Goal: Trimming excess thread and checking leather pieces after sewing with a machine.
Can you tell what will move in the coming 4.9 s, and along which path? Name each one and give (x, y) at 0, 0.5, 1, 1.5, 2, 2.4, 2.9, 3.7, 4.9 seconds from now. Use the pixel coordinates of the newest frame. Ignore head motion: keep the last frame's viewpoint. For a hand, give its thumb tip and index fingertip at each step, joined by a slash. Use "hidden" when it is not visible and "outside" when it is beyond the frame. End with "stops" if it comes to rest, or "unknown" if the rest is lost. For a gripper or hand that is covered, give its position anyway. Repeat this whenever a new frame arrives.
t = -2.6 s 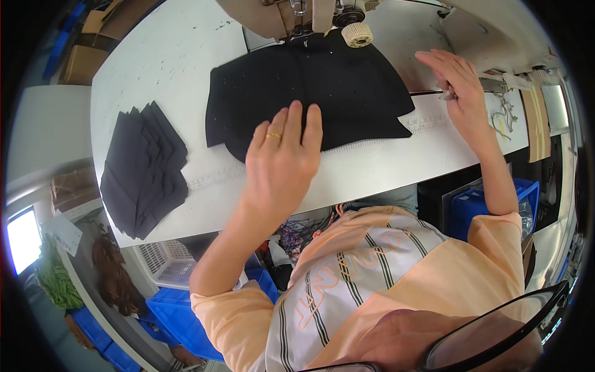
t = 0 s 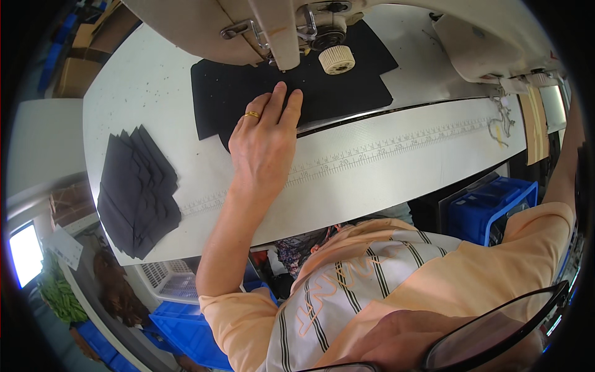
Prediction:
black perforated leather piece: (290, 82) (252, 107) (253, 111) (262, 209) (262, 209) (262, 209) (262, 209) (187, 257) hidden
black perforated leather piece: (125, 197) (125, 197) (125, 197) (125, 197) (125, 197) (125, 197) (125, 197) (125, 197) (142, 201)
black-handled thread snips: hidden hidden (569, 130) (343, 160) (295, 201) (280, 203) (286, 194) (364, 108) (347, 123)
left hand: (284, 120)/(294, 94) (253, 140)/(255, 115) (250, 149)/(251, 125) (250, 238)/(247, 228) (260, 208)/(254, 208) (257, 207)/(254, 199) (249, 243)/(248, 232) (183, 302)/(174, 293) (149, 222)/(142, 211)

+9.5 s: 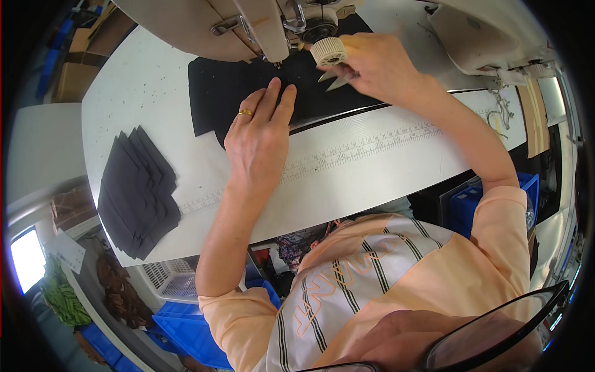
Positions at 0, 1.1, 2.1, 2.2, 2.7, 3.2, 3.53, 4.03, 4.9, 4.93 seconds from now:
black perforated leather piece: (284, 78) (284, 72) (277, 187) stops
black-handled thread snips: (338, 76) (412, 56) (426, 54) (419, 86) (302, 183) (298, 182) (344, 154) (343, 157) (300, 187) (300, 187)
left hand: (279, 115)/(288, 90) (274, 110)/(288, 74) (282, 195)/(274, 188) (280, 194)/(274, 185) (273, 189)/(268, 175) (270, 203)/(268, 191) (273, 253)/(266, 244) (269, 215)/(271, 213) (266, 204)/(269, 206) (266, 204)/(269, 206)
right hand: (329, 61)/(317, 45) (394, 50)/(393, 40) (408, 54)/(410, 40) (397, 96)/(401, 78) (299, 197)/(309, 174) (296, 191)/(308, 170) (331, 166)/(352, 147) (330, 171)/(347, 147) (299, 195)/(308, 176) (297, 196)/(306, 176)

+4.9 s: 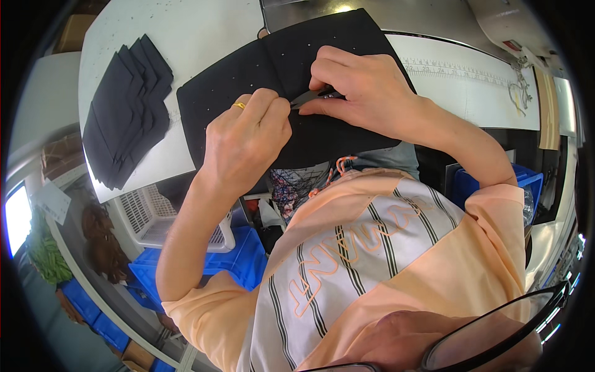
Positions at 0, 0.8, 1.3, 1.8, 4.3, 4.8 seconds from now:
black perforated leather piece: (288, 89) (288, 89) (178, 110) (223, 295) hidden hidden
black perforated leather piece: (113, 119) (113, 119) (113, 119) (120, 122) (319, 0) outside
black-handled thread snips: (315, 98) (401, 53) (427, 41) (150, 102) hidden hidden
left hand: (273, 113)/(277, 112) (248, 200)/(248, 191) (143, 187)/(143, 181) (231, 300)/(221, 295) (289, 25)/outside (288, 27)/outside
right hand: (310, 108)/(325, 85) (380, 62)/(397, 56) (407, 46)/(413, 39) (147, 98)/(142, 99) unknown

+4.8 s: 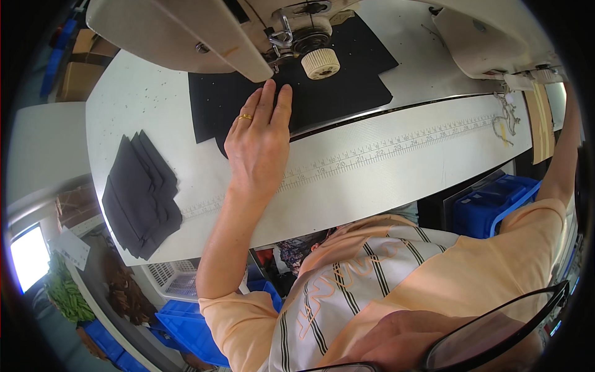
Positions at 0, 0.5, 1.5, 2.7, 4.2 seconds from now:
black perforated leather piece: (288, 82) (292, 80) (291, 73) (275, 197) (148, 317)
black-handled thread snips: hidden hidden (448, 70) (316, 184) (273, 144)
left hand: (270, 119)/(288, 84) (282, 123)/(291, 88) (280, 115)/(290, 80) (264, 191)/(261, 187) (171, 354)/(164, 350)

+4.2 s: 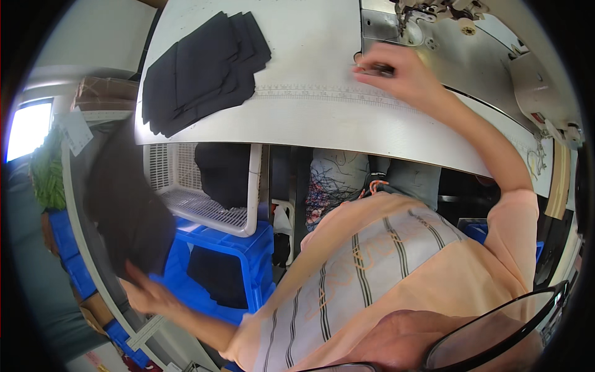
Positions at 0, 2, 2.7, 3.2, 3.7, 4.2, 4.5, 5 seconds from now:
black perforated leather piece: (193, 76) (395, 44) (396, 42) (397, 38) (398, 34) (367, 93) (359, 101) (359, 101)
black-handled thread snips: (376, 70) hidden hidden (510, 114) (514, 113) (514, 106) (482, 102) (379, 103)
left hand: (133, 261)/(126, 254) (382, 55)/(395, 43) (381, 56)/(396, 43) (377, 58)/(397, 41) (376, 56)/(397, 37) (343, 140)/(357, 111) (344, 128)/(336, 109) (348, 99)/(345, 95)

